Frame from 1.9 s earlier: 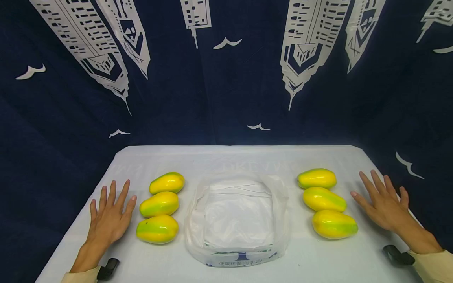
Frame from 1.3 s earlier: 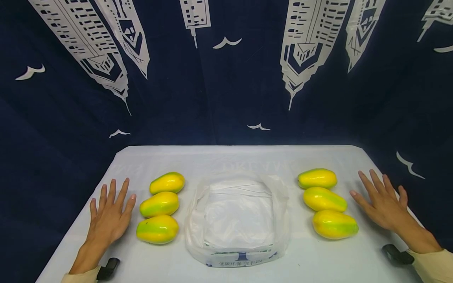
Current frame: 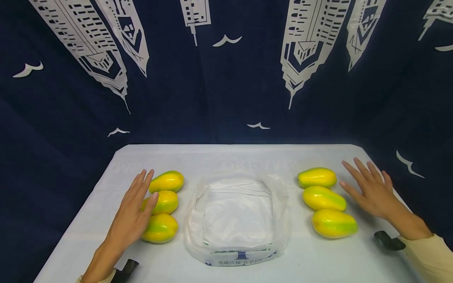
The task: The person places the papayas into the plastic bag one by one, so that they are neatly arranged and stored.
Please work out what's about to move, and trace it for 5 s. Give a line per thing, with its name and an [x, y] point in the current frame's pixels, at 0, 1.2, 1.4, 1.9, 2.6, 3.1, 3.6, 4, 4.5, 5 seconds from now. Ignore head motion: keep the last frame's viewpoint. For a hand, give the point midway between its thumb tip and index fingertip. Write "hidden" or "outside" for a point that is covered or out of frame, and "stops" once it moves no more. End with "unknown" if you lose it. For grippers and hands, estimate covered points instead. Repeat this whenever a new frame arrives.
yellow-green papaya: [317, 178] [317, 178] [317, 178] [317, 178] [317, 179] [318, 175] [316, 172] [315, 169] [306, 167] [288, 173]
left hand: [160, 183] [204, 209] [207, 211] [209, 214] [209, 217] stops
right hand: [347, 172] [324, 170] [322, 171] [320, 176] [322, 177] [322, 173] [323, 170] [321, 167] [310, 165] [293, 171]

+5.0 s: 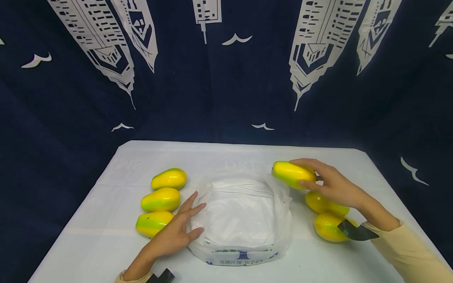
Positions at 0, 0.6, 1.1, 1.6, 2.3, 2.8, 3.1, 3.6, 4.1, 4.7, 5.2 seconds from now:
yellow-green papaya: [294, 175] [268, 188] [250, 205] [236, 220] [225, 232] [224, 232] [224, 232] [223, 231] [223, 231] [224, 229] [224, 226]
right hand: [299, 173] [273, 187] [254, 203] [238, 219] [226, 229] [225, 229] [224, 228] [225, 227] [225, 227] [224, 226] [226, 221]

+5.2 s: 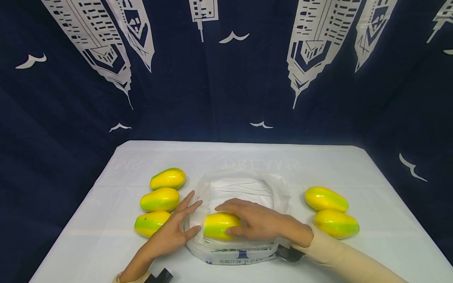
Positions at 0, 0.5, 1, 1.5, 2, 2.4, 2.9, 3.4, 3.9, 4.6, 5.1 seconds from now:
right hand: [226, 220] [234, 209] [258, 197] [284, 190] [306, 184] [317, 185] [326, 189] [328, 192] [326, 193] [325, 193] [324, 186]

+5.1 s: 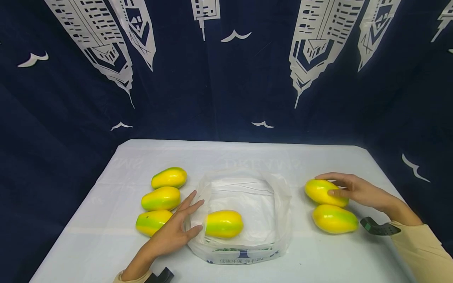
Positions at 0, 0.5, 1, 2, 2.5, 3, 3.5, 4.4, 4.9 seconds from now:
yellow-green papaya: [326, 193] [325, 188] [320, 180] [290, 179] [270, 184] [248, 193] [240, 196] [230, 204] [227, 205]
right hand: [326, 186] [324, 180] [321, 172] [292, 171] [271, 179] [247, 189] [237, 192] [230, 199] [227, 200]

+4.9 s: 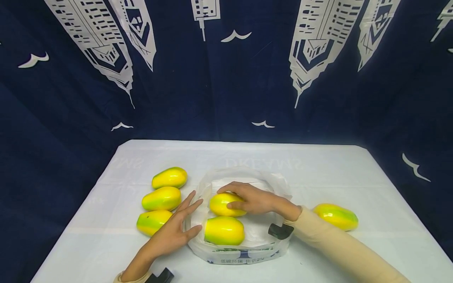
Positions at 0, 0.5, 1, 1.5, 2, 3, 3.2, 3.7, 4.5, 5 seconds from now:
right hand: [227, 200] [224, 201] [224, 201] [225, 198] [240, 187] [296, 185] [307, 189] [327, 203] [333, 213] [332, 210]

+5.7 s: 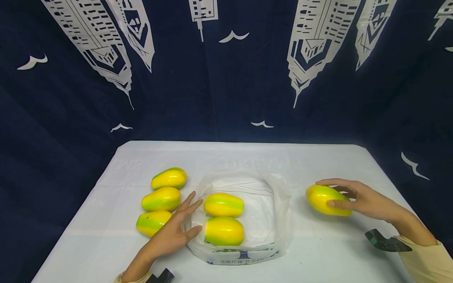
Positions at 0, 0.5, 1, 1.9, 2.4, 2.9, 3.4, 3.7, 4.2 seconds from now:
yellow-green papaya: [328, 200] [318, 186] [294, 177] [256, 175] [241, 175] [233, 183] [226, 183] [223, 183] [220, 183]
right hand: [326, 193] [315, 178] [293, 171] [252, 172] [238, 174] [229, 180] [223, 180] [219, 180] [217, 179]

